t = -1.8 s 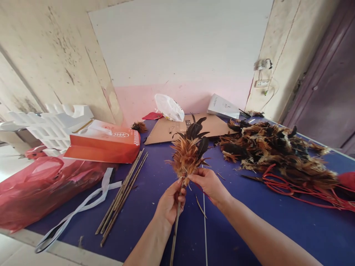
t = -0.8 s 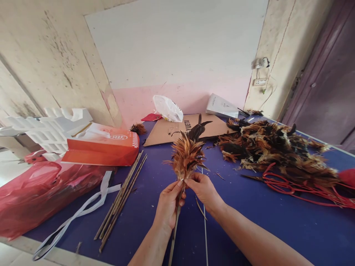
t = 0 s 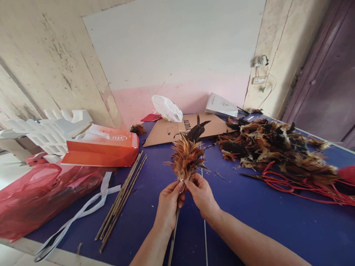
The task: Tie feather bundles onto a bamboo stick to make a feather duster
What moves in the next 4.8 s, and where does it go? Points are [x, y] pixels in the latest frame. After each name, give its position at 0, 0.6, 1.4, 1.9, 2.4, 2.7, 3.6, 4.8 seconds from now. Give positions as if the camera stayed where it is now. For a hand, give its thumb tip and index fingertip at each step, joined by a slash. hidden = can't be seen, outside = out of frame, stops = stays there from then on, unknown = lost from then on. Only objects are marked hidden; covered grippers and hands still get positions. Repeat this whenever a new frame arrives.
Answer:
feather duster on bamboo stick: [185, 165] [179, 165] [201, 165] [189, 170] [162, 162] [166, 158] [186, 156] [175, 154]
red plastic string: hidden hidden hidden [188, 201] [191, 197] [192, 195] [214, 178] [245, 199]
left hand: [184, 183]/[186, 183] [179, 180]/[180, 182] [186, 193]/[194, 185] [168, 194]/[175, 187] [143, 194]/[142, 201] [163, 177]/[164, 180] [183, 173]/[185, 175] [174, 171]/[176, 171]
right hand: [185, 179]/[188, 182] [184, 182]/[187, 190] [187, 188]/[188, 198] [192, 195]/[190, 202] unknown

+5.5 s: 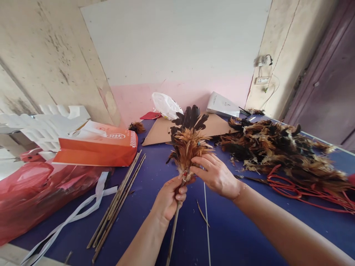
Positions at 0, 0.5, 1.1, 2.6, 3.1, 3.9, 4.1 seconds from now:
feather duster on bamboo stick: [185, 158] [186, 157] [189, 159] [206, 163] [208, 168] [207, 259] [165, 154]
red plastic string: [261, 211] [261, 211] [261, 211] hidden hidden [197, 214] [190, 187]
left hand: [185, 177]/[189, 175] [184, 176]/[185, 179] [187, 177]/[189, 182] [188, 186]/[195, 173] [188, 189]/[194, 177] [173, 253]/[176, 265] [146, 198]/[143, 206]
right hand: [198, 171]/[192, 170] [199, 180]/[195, 174] [192, 175]/[191, 178] unknown

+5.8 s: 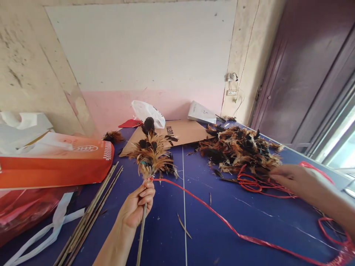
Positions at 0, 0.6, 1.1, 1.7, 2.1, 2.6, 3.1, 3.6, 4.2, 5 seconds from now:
feather duster on bamboo stick: [149, 163] [151, 163] [152, 163] [157, 167] [155, 167] [158, 168] [163, 166] [166, 167] [165, 168] [177, 166]
red plastic string: [222, 219] [222, 219] [222, 219] [222, 219] [222, 219] [222, 219] [222, 219] [222, 219] [222, 219] [251, 240]
small brown and black feather bundle: hidden [227, 164] [228, 154] [161, 171] [160, 170] [164, 171] [169, 170] [171, 170] [170, 170] hidden
left hand: [148, 185]/[145, 183] [150, 185]/[148, 183] [151, 185]/[151, 182] [157, 186]/[159, 182] [158, 186]/[162, 184] [159, 186]/[161, 184] [163, 187]/[165, 185] [164, 187]/[166, 185] [163, 185]/[165, 185] [163, 194]/[170, 183]
right hand: [261, 173]/[260, 174] [228, 169]/[228, 173] [228, 158]/[227, 158] [170, 184]/[167, 187] [165, 188]/[164, 190] [165, 188]/[163, 189] [168, 182]/[168, 184] [168, 183]/[170, 188] [167, 185]/[167, 194] [165, 187]/[166, 197]

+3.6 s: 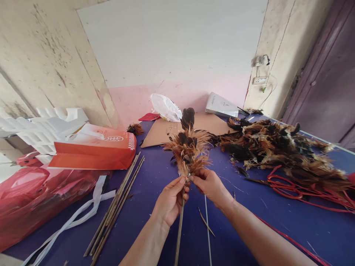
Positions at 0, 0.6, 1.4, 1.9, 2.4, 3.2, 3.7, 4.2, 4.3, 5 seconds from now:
feather duster on bamboo stick: [187, 160] [187, 161] [201, 160] [180, 166] [176, 161] [172, 155] [179, 157] stops
red plastic string: [272, 228] [272, 228] [302, 258] [177, 200] [189, 194] [192, 200] [195, 200] [253, 203] stops
left hand: [186, 179]/[187, 178] [186, 178]/[187, 178] [186, 188]/[193, 176] [159, 187]/[166, 175] unknown
right hand: [190, 176]/[192, 181] [190, 178]/[189, 188] [189, 180]/[190, 190] [199, 211]/[198, 221] [206, 194]/[207, 199] [221, 225]/[211, 230] [235, 232]/[219, 228] [314, 198]/[318, 200] [302, 179]/[302, 183] [260, 159]/[266, 161]

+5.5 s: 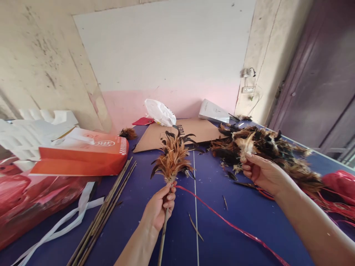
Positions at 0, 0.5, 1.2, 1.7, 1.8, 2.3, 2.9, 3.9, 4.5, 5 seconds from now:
feather duster on bamboo stick: [171, 164] [170, 164] [176, 167] [178, 167] [178, 167] [176, 166] [174, 167] [186, 169] [147, 162] [169, 155]
red plastic string: [222, 219] [222, 219] [222, 219] [222, 219] [222, 219] [222, 219] [222, 219] [174, 195] [193, 180] [201, 212]
small tan feather bundle: [246, 148] [186, 171] [184, 172] [182, 172] [182, 172] [181, 171] [179, 172] hidden hidden hidden
left hand: [171, 186]/[174, 184] [170, 184]/[172, 184] [175, 184]/[177, 189] [177, 184]/[178, 194] [177, 184]/[178, 194] [177, 184]/[177, 196] [174, 184]/[175, 190] [168, 196]/[173, 185] [139, 189]/[141, 194] [164, 174]/[166, 176]
right hand: [246, 156]/[245, 158] [178, 182]/[179, 184] [178, 184]/[179, 190] [180, 185]/[179, 192] [180, 185]/[179, 192] [178, 185]/[178, 193] [177, 186]/[176, 192] [186, 199]/[187, 210] [217, 180]/[217, 185] [232, 236]/[232, 243]

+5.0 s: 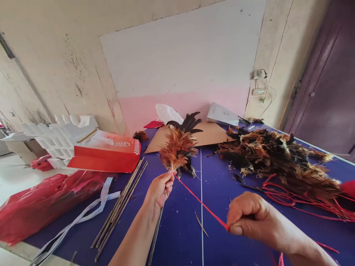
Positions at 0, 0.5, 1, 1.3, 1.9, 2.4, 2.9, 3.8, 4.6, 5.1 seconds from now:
feather duster on bamboo stick: [176, 155] [172, 158] [172, 159] [167, 158] [172, 159] [176, 159] [176, 160] [182, 160] [185, 162] [185, 162]
clump of brown and black feathers: [236, 151] [236, 151] [215, 159] [208, 161] stops
small golden feather bundle: hidden hidden hidden hidden [230, 161] [232, 171] [226, 153] [193, 167] [192, 168] [185, 167]
left hand: [172, 172]/[173, 174] [170, 177]/[171, 175] [169, 176]/[172, 174] [166, 176]/[168, 173] [171, 177]/[174, 175] [175, 177]/[180, 176] [177, 177]/[179, 179] [180, 178]/[181, 180] [181, 179]/[183, 183] [183, 179]/[183, 186]

